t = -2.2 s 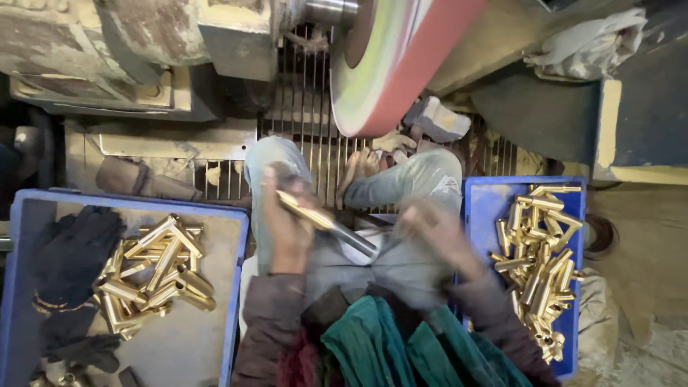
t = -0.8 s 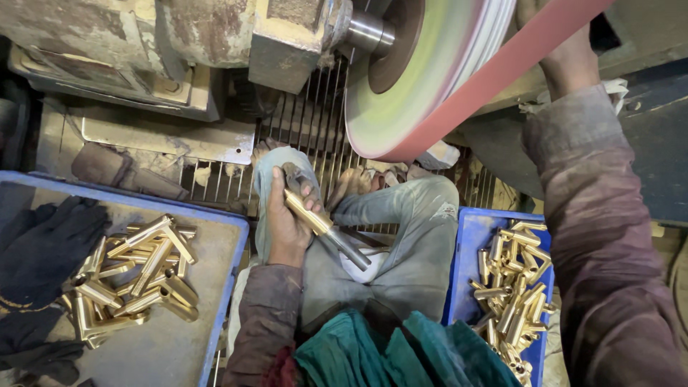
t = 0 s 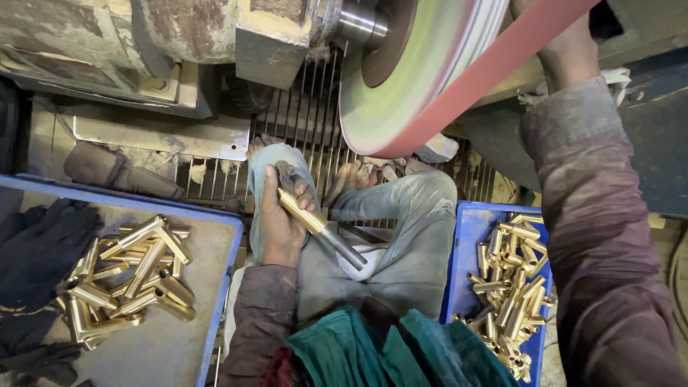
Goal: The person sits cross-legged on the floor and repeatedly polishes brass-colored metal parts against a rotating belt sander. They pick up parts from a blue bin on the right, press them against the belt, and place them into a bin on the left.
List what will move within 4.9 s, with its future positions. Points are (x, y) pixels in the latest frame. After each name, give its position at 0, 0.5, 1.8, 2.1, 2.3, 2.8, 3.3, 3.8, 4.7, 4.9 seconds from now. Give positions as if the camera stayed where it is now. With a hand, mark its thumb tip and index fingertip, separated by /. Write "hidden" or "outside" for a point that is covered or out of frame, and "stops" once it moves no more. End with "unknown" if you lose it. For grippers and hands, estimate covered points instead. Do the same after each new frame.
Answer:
brass faucet part on dark rod: (308, 219) (308, 220) (307, 218) (307, 219) (306, 218) (308, 219) (311, 226) (331, 234) (353, 218) (350, 216)
worn gray-brown gripping pad: (286, 175) (284, 176) (283, 174) (284, 175) (283, 174) (284, 175) (279, 188) (291, 205) (302, 208) (299, 208)
left hand: (264, 169)/(291, 172) (264, 169)/(291, 174) (263, 166)/(288, 169) (262, 167)/(287, 169) (262, 167)/(287, 169) (263, 168)/(288, 169) (259, 181)/(280, 178) (275, 217)/(283, 200) (300, 177)/(313, 197) (298, 177)/(304, 197)
right hand: (535, 21)/(536, 13) (533, 23)/(537, 17) (531, 21)/(535, 18) (533, 18)/(538, 16) (533, 18)/(537, 16) (527, 16)/(532, 15) (394, 207)/(375, 212) (363, 255)/(360, 235) (387, 246)/(387, 226) (383, 242)/(387, 225)

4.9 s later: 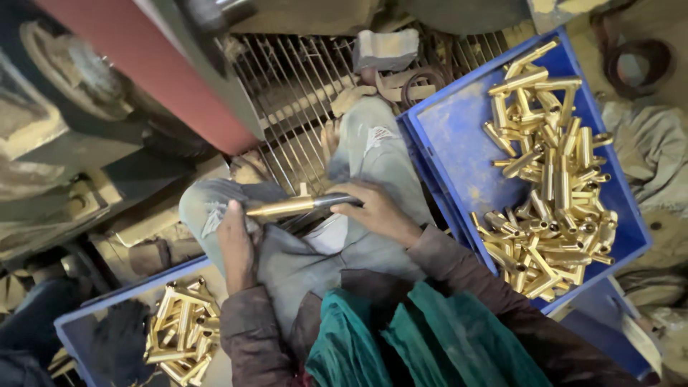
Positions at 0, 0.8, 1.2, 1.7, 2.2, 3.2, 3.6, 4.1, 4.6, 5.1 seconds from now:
brass faucet part on dark rod: (295, 205) (284, 168) (281, 153) (282, 157) (275, 163) (282, 166) (273, 162) (272, 165) (252, 175) (256, 176)
worn gray-brown gripping pad: (252, 226) (239, 196) (247, 181) (249, 178) (240, 188) (249, 188) (241, 184) (243, 185) (217, 209) (222, 207)
left hand: (231, 203)/(251, 213) (214, 175)/(245, 176) (220, 160)/(245, 183) (220, 160)/(241, 174) (213, 167)/(238, 178) (222, 169)/(248, 180) (213, 164)/(235, 177) (215, 167)/(238, 184) (187, 193)/(215, 194) (190, 193)/(218, 194)
right hand: (333, 211)/(329, 192) (323, 165)/(316, 147) (317, 148)/(312, 130) (316, 147)/(314, 136) (312, 146)/(320, 152) (315, 143)/(325, 151) (301, 157)/(298, 137) (306, 137)/(314, 149) (291, 166)/(285, 151) (292, 158)/(288, 147)

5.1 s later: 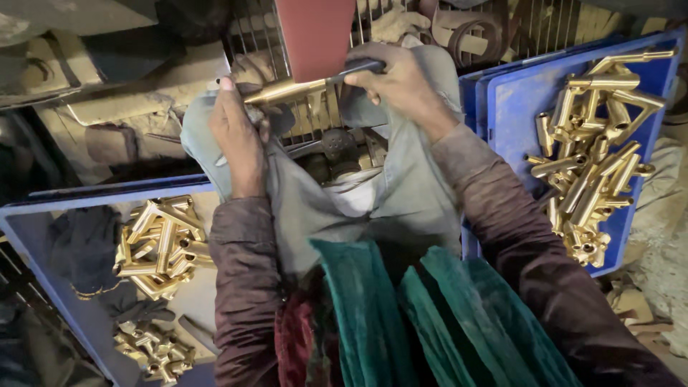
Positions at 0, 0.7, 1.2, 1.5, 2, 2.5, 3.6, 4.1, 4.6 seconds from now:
brass faucet part on dark rod: (303, 87) (308, 84) (306, 89) (306, 87) (314, 83) (310, 85) (316, 84) stops
worn gray-brown gripping pad: (255, 113) (256, 113) (261, 114) (262, 113) stops
left hand: (222, 84)/(252, 95) (226, 82)/(254, 99) (228, 85)/(261, 93) (229, 83)/(262, 91) (238, 80)/(262, 96) (237, 83)/(264, 90) (235, 81)/(262, 89) (233, 74)/(259, 88) (232, 80)/(260, 84)
right hand: (350, 79)/(347, 63) (356, 87)/(353, 69) (351, 73)/(348, 66) (346, 51)/(350, 65) (360, 82)/(357, 64) (355, 60)/(355, 62) (358, 50)/(357, 61) (360, 80)/(360, 60) (351, 48)/(352, 61)

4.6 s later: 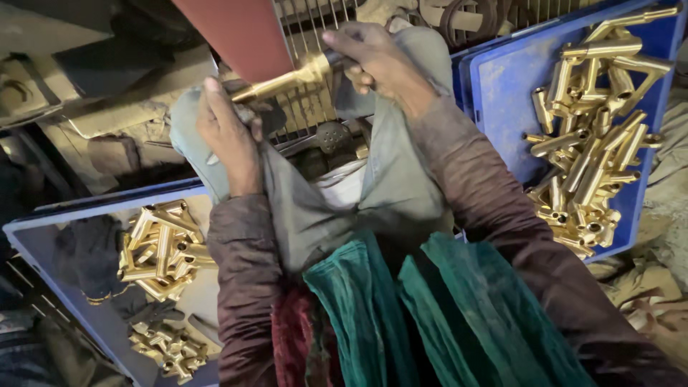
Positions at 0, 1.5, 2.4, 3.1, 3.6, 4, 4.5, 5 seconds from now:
brass faucet part on dark rod: (295, 77) (298, 173) (332, 102) (315, 70) (319, 72) (370, 137) (373, 149) (371, 149)
worn gray-brown gripping pad: (245, 112) (229, 167) (306, 133) (289, 93) (291, 93) (329, 165) (335, 180) (334, 180)
left hand: (207, 85)/(238, 86) (194, 124)/(230, 139) (329, 141)/(323, 116) (306, 84)/(306, 75) (310, 87)/(305, 73) (350, 179)/(347, 152) (353, 195)/(354, 168) (352, 192)/(353, 167)
right hand: (330, 40)/(333, 53) (389, 183)/(365, 163) (344, 141)/(344, 123) (314, 98)/(306, 79) (320, 97)/(314, 72) (363, 153)/(363, 140) (361, 166)/(361, 155) (357, 167)/(358, 153)

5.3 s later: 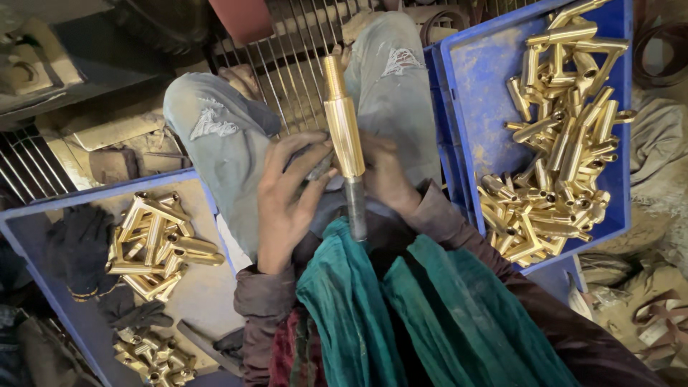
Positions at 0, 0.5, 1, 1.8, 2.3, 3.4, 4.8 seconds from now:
brass faucet part on dark rod: (345, 138) (342, 144) (340, 141) (323, 156) (311, 164) (301, 146) (277, 57)
worn gray-brown gripping pad: (312, 161) (310, 164) (301, 165) (259, 149) (282, 112) (258, 106) (231, 79)
left hand: (330, 174)/(326, 148) (328, 176)/(325, 150) (319, 173)/(311, 148) (242, 150)/(247, 128) (248, 106)/(282, 101) (246, 112)/(247, 96) (203, 53)/(232, 61)
right hand: (336, 160)/(337, 144) (336, 162)/(333, 140) (335, 163)/(333, 143) (324, 171)/(317, 153) (319, 192)/(308, 181) (336, 159)/(326, 156) (318, 50)/(317, 26)

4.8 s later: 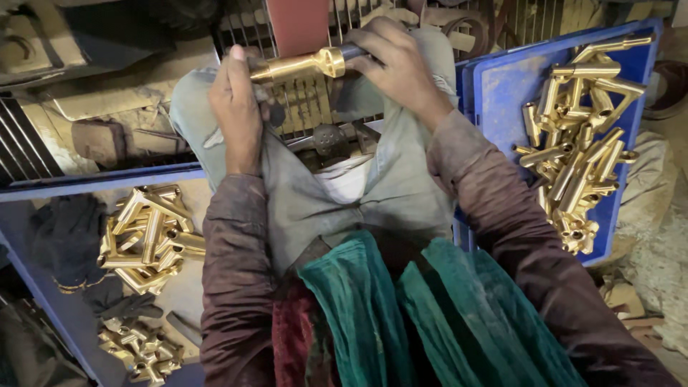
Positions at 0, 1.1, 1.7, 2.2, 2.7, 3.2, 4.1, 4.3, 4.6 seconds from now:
brass faucet part on dark rod: (307, 66) (275, 69) (318, 95) (306, 59) (308, 64) (311, 76) (314, 70) stops
worn gray-brown gripping pad: (258, 82) (251, 83) (262, 112) (263, 91) (260, 85) (256, 94) (272, 85) (272, 86) (265, 94)
left hand: (234, 53)/(261, 63) (227, 48)/(252, 71) (244, 75)/(264, 100) (239, 52)/(261, 64) (230, 49)/(256, 60) (231, 52)/(266, 72) (244, 48)/(269, 76) stops
right hand: (349, 64)/(352, 40) (345, 51)/(354, 61) (376, 99)/(373, 72) (356, 62)/(355, 36) (348, 63)/(346, 46) (359, 77)/(362, 63) (358, 68)/(358, 49) (356, 58)/(357, 62) (368, 81)/(369, 54)

